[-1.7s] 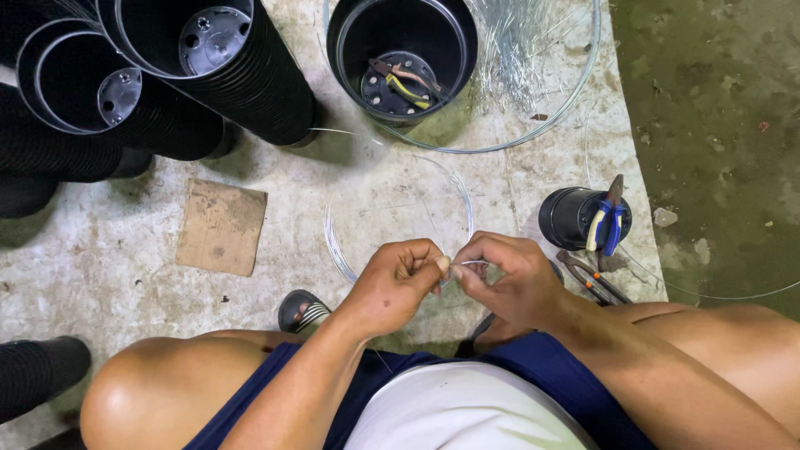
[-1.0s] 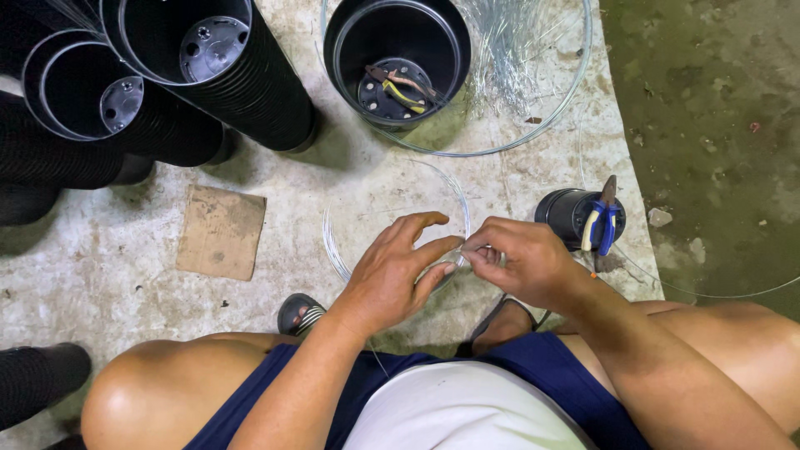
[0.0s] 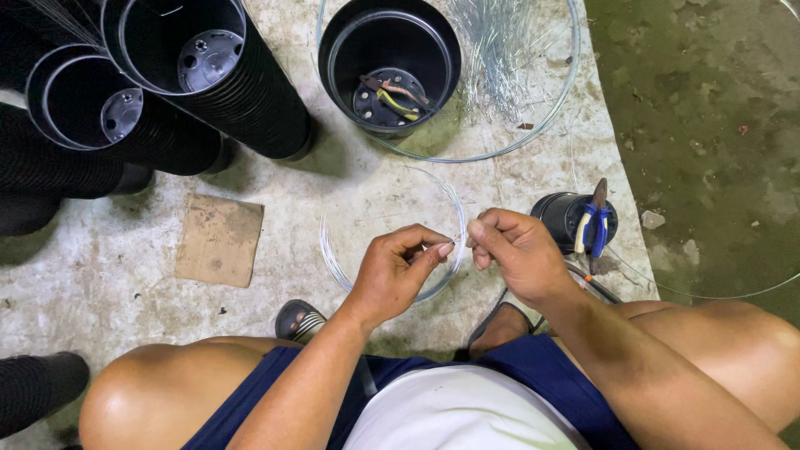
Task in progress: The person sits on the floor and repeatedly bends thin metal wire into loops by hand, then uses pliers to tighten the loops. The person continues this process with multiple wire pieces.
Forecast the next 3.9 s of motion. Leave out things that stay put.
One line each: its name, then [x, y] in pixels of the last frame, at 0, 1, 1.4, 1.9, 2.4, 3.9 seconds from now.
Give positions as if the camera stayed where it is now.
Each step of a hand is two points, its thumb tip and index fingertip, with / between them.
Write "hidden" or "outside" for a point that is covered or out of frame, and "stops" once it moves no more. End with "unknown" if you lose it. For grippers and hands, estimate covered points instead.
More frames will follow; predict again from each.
thin bent metal wire strands: [459, 243] [530, 220] [488, 206] [381, 179] [368, 175] [452, 196]
left hand: [448, 252]/[450, 253] [452, 266]/[457, 260] [426, 241]/[438, 234] [376, 211]/[393, 206] [365, 205]/[382, 199] [420, 243]/[425, 246]
right hand: [472, 229]/[468, 242] [677, 138]/[695, 175] [661, 94]/[624, 118] [448, 128]/[450, 141] [507, 140]/[511, 140] [516, 159]/[502, 163]

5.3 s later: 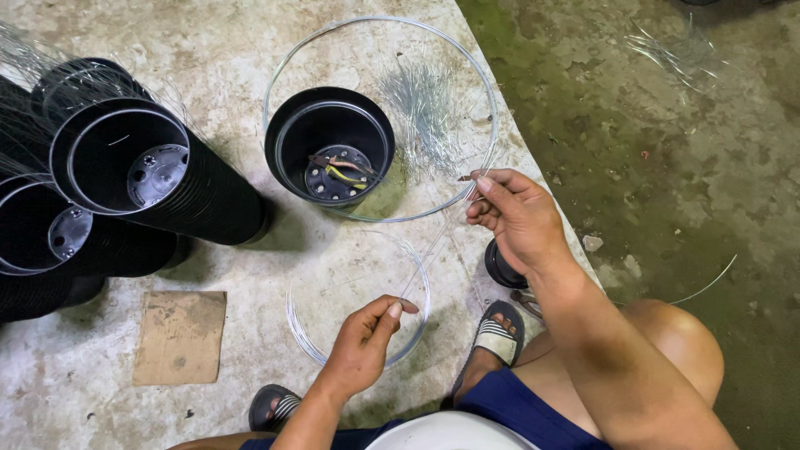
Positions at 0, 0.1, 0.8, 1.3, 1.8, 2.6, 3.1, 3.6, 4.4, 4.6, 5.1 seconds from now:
thin bent metal wire strands: [425, 259] [429, 258] [435, 258] [441, 235] [423, 263] [426, 258] [433, 241] [429, 248] [427, 238] [425, 230] [387, 258]
left hand: [400, 306]/[416, 314] [401, 309]/[417, 321] [397, 316]/[415, 330] [389, 304]/[410, 311] [397, 306]/[418, 313] [399, 304]/[420, 309] [399, 303]/[418, 311] [397, 303]/[417, 308] [383, 305]/[399, 314] [363, 306]/[376, 314] [371, 286]/[366, 267]
right hand: [487, 184]/[477, 180] [495, 179]/[483, 176] [489, 182]/[478, 183] [491, 170]/[489, 177] [479, 157]/[479, 164] [475, 162]/[487, 133] [476, 158]/[494, 136] [474, 157]/[490, 137] [480, 161]/[478, 144] [478, 166]/[472, 170] [422, 219]/[423, 222]

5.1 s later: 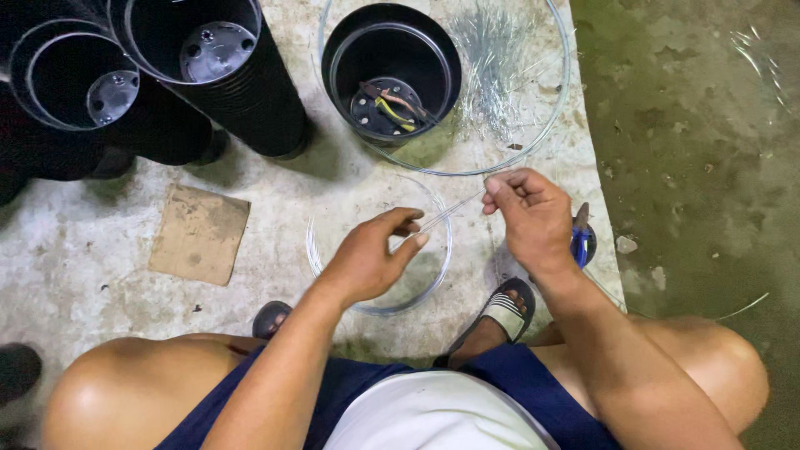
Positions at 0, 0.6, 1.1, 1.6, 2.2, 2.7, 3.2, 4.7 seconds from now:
thin bent metal wire strands: [444, 215] [448, 219] [448, 222] [447, 223] [447, 234] [437, 230] [449, 249] [453, 263]
left hand: [421, 238]/[419, 219] [440, 237]/[444, 222] [444, 236]/[445, 223] [438, 233]/[439, 221] [440, 244]/[442, 237] [431, 229]/[432, 226] [443, 258]/[444, 251] [443, 274]/[448, 271]
right hand: [491, 184]/[490, 187] [458, 216]/[458, 222] [458, 221]/[461, 230] [474, 220]/[463, 215] [471, 228]/[467, 228] [449, 250]/[448, 240] [464, 245]/[463, 238] [465, 256]/[463, 257]

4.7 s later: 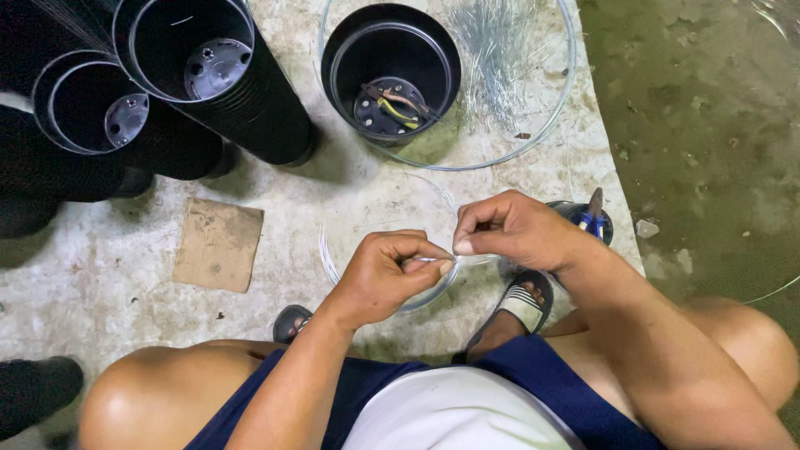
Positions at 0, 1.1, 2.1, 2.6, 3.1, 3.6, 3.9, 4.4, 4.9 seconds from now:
thin bent metal wire strands: [452, 259] [436, 235] [442, 246] [439, 243] [439, 250] [440, 253] [441, 256] [448, 259] [452, 270]
left hand: [442, 270]/[447, 266] [429, 241]/[429, 234] [436, 253]/[433, 251] [433, 250]/[433, 248] [432, 259]/[435, 248] [433, 261]/[434, 257] [435, 261]/[434, 259] [441, 269]/[441, 263] [438, 288]/[436, 283]
right hand: [464, 250]/[463, 252] [444, 244]/[445, 237] [455, 247]/[451, 249] [451, 246]/[444, 247] [454, 249]/[448, 255] [451, 268]/[448, 244] [451, 267]/[454, 251] [458, 259]/[459, 256] [457, 262]/[459, 272]

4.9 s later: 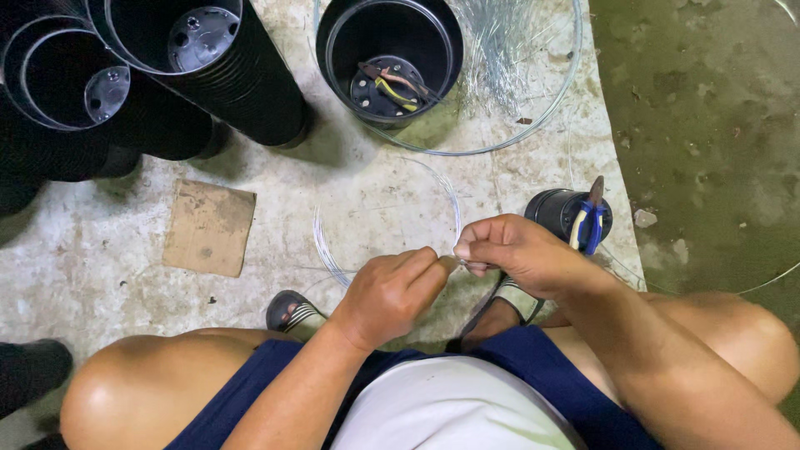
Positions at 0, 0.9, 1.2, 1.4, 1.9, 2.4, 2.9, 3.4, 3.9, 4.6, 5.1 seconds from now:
thin bent metal wire strands: [456, 260] [451, 254] [456, 264] [461, 270] [464, 272] [461, 241] [445, 209] [463, 179] [470, 166] [427, 149] [420, 158]
blue and cream handled pliers: [590, 214] [590, 214] [590, 214] [590, 214] [590, 214] [590, 214] [590, 214] [582, 240] [590, 205] [458, 229] [441, 242]
left hand: [442, 279]/[440, 273] [442, 270]/[434, 265] [445, 282]/[441, 278] [450, 291]/[445, 285] [455, 281]/[450, 277] [449, 245]/[438, 227] [460, 252]/[458, 232] [443, 240]/[442, 230] [425, 237]/[426, 223] [389, 225]/[384, 210] [381, 226]/[376, 211]
right hand: [461, 252]/[462, 262] [464, 264]/[463, 248] [473, 276]/[475, 265] [479, 283]/[481, 274] [483, 284]/[479, 268] [484, 253]/[485, 245] [463, 239]/[455, 240] [563, 193]/[606, 184] [575, 227]/[610, 211] [463, 252]/[459, 247] [448, 265]/[441, 248]

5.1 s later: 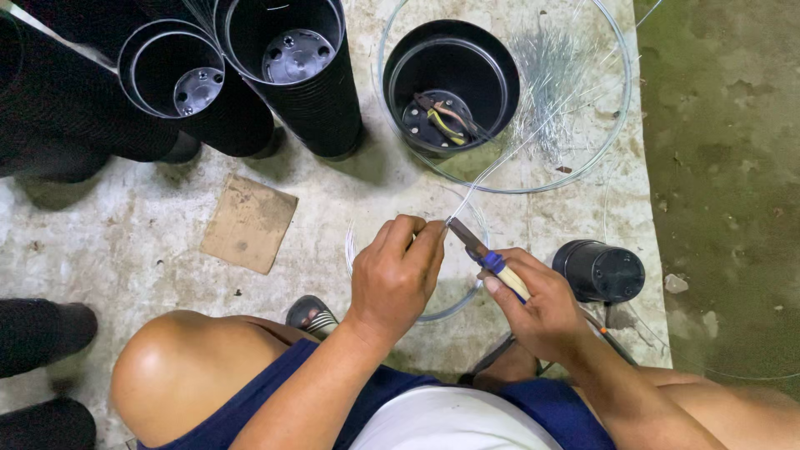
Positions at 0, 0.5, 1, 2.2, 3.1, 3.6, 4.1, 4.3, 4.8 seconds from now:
thin bent metal wire strands: [481, 180] [477, 179] [477, 176] [483, 182] [495, 193] [489, 189] [490, 189] [491, 188] [504, 196]
blue and cream handled pliers: [492, 261] [490, 263] [493, 261] [491, 267] [493, 274] [494, 271] [515, 244] [527, 226] [612, 231]
left hand: [440, 238]/[439, 223] [436, 239]/[439, 224] [443, 239]/[443, 228] [446, 235]/[449, 243] [443, 243]/[455, 250] [443, 240]/[457, 248] [450, 239]/[472, 233] [456, 237]/[471, 236] [467, 244]/[471, 257]
right hand: [490, 285]/[484, 268] [486, 285]/[485, 267] [489, 285]/[482, 275] [484, 291]/[477, 275] [484, 290]/[483, 266] [483, 293]/[475, 277] [505, 266]/[493, 257] [517, 246]/[517, 243] [596, 240]/[619, 245]

